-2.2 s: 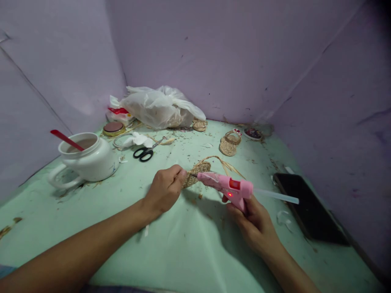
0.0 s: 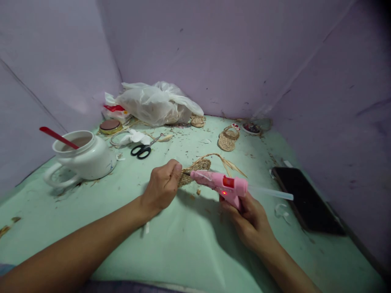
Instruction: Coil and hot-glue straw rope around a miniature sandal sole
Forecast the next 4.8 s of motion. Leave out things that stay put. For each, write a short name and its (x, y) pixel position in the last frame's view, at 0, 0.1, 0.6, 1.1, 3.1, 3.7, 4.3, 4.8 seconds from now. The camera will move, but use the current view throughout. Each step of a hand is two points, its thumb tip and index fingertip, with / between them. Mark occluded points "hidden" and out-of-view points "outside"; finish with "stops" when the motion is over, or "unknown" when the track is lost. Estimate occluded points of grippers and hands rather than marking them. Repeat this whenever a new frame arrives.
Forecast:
pink hot glue gun: (224, 186) (224, 186) (223, 187) (257, 170) (246, 163) (249, 166) stops
coiled straw sandal sole with rope tail: (190, 172) (190, 172) (190, 172) (190, 174) (170, 154) (188, 187) (185, 191) (182, 190)
left hand: (180, 165)/(179, 177) (180, 166)/(178, 178) (180, 165)/(178, 177) (180, 166)/(180, 177) (158, 154)/(160, 154) (176, 199)/(181, 181) (183, 200)/(188, 184) (175, 200)/(172, 194)
right hand: (224, 204)/(224, 205) (224, 203)/(224, 206) (224, 204)/(225, 207) (249, 188)/(244, 186) (248, 181)/(251, 164) unknown

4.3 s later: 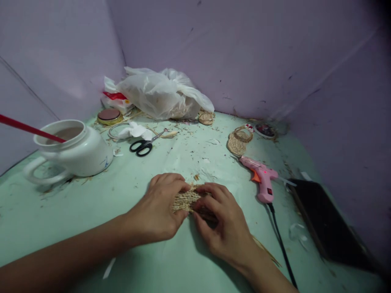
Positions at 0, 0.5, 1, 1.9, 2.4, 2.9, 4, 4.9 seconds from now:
left hand: (184, 210)/(192, 191) (176, 209)/(173, 202) (182, 208)/(187, 201) (183, 205)/(181, 205) (183, 206)/(182, 205) (168, 201)/(170, 200) (159, 206)/(169, 201) (185, 206)/(184, 208)
right hand: (199, 213)/(195, 210) (199, 215)/(195, 212) (195, 212)/(189, 209) (193, 209)/(190, 209) (194, 209)/(191, 201) (193, 207)/(188, 201) (192, 207)/(190, 199) (198, 213)/(193, 208)

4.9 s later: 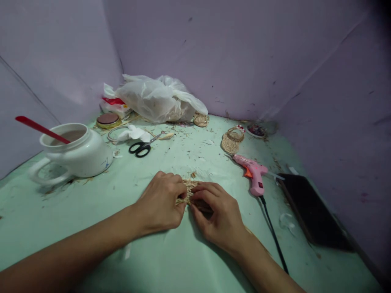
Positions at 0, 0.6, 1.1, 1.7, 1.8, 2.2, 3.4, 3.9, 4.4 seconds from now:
coiled straw sandal sole with rope tail: (188, 191) (189, 190) (183, 194) (179, 193) (178, 192) (179, 193) (183, 190) (180, 187) (158, 138)
left hand: (183, 201)/(182, 203) (182, 199)/(183, 201) (172, 197)/(180, 194) (172, 203)/(173, 194) (171, 202)/(173, 194) (172, 205)/(174, 194) (177, 186)/(171, 189) (174, 184)/(167, 186) (146, 149)/(147, 142)
right hand: (196, 206)/(191, 202) (192, 204)/(188, 203) (194, 206)/(193, 198) (185, 203)/(184, 199) (185, 202)/(184, 198) (184, 206)/(184, 198) (227, 178)/(230, 165) (218, 178)/(209, 169) (251, 189)/(255, 174)

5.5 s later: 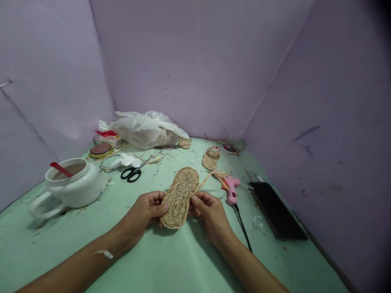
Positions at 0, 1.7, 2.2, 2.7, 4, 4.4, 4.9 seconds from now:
coiled straw sandal sole with rope tail: (180, 197) hidden hidden hidden (171, 220) (176, 214) (178, 213)
left hand: (176, 205)/(172, 205) (177, 215)/(185, 198) (172, 200)/(175, 181) (165, 185)/(161, 172) (175, 206)/(175, 197) (175, 226)/(178, 203) (179, 220)/(179, 203)

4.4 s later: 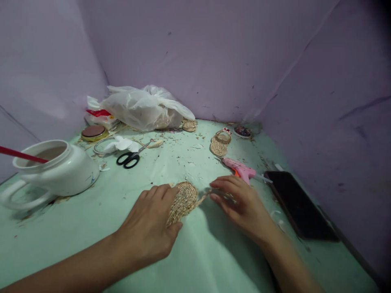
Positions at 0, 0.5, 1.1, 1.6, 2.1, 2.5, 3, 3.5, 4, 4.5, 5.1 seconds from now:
coiled straw sandal sole with rope tail: (178, 208) (181, 205) (181, 204) (184, 204) (183, 203) (183, 204) (188, 203) (186, 202) (195, 168) (177, 172) (178, 172)
left hand: (177, 220)/(180, 194) (181, 214)/(181, 194) (181, 214)/(181, 196) (177, 213)/(184, 194) (177, 212)/(183, 195) (178, 213)/(184, 195) (180, 217)/(191, 197) (185, 215)/(186, 184) (185, 194)/(183, 189) (180, 184)/(176, 202) (181, 185)/(177, 200)
right hand: (210, 196)/(206, 189) (201, 200)/(199, 201) (206, 195)/(201, 193) (204, 192)/(201, 194) (203, 190)/(205, 191) (203, 196)/(196, 197) (197, 189)/(191, 183) (202, 184)/(198, 188) (216, 177)/(215, 176) (198, 190)/(195, 185) (200, 188)/(195, 184)

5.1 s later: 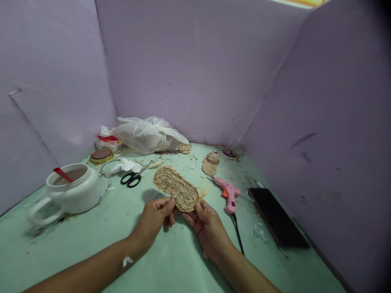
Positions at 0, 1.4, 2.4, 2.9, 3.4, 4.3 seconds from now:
coiled straw sandal sole with rope tail: (176, 189) (177, 213) (164, 225) (164, 225) (179, 215) (180, 217)
black-handled scissors: (135, 176) (135, 176) (137, 176) (142, 183) (171, 215) (180, 218)
left hand: (179, 200)/(175, 214) (171, 227)/(180, 200) (131, 183)/(133, 180) (145, 182)/(144, 178) (171, 219)/(174, 220) (182, 230)/(185, 236)
right hand: (194, 201)/(190, 198) (190, 202)/(188, 207) (193, 199)/(190, 200) (194, 196)/(190, 200) (195, 195)/(192, 204) (191, 204)/(196, 218)

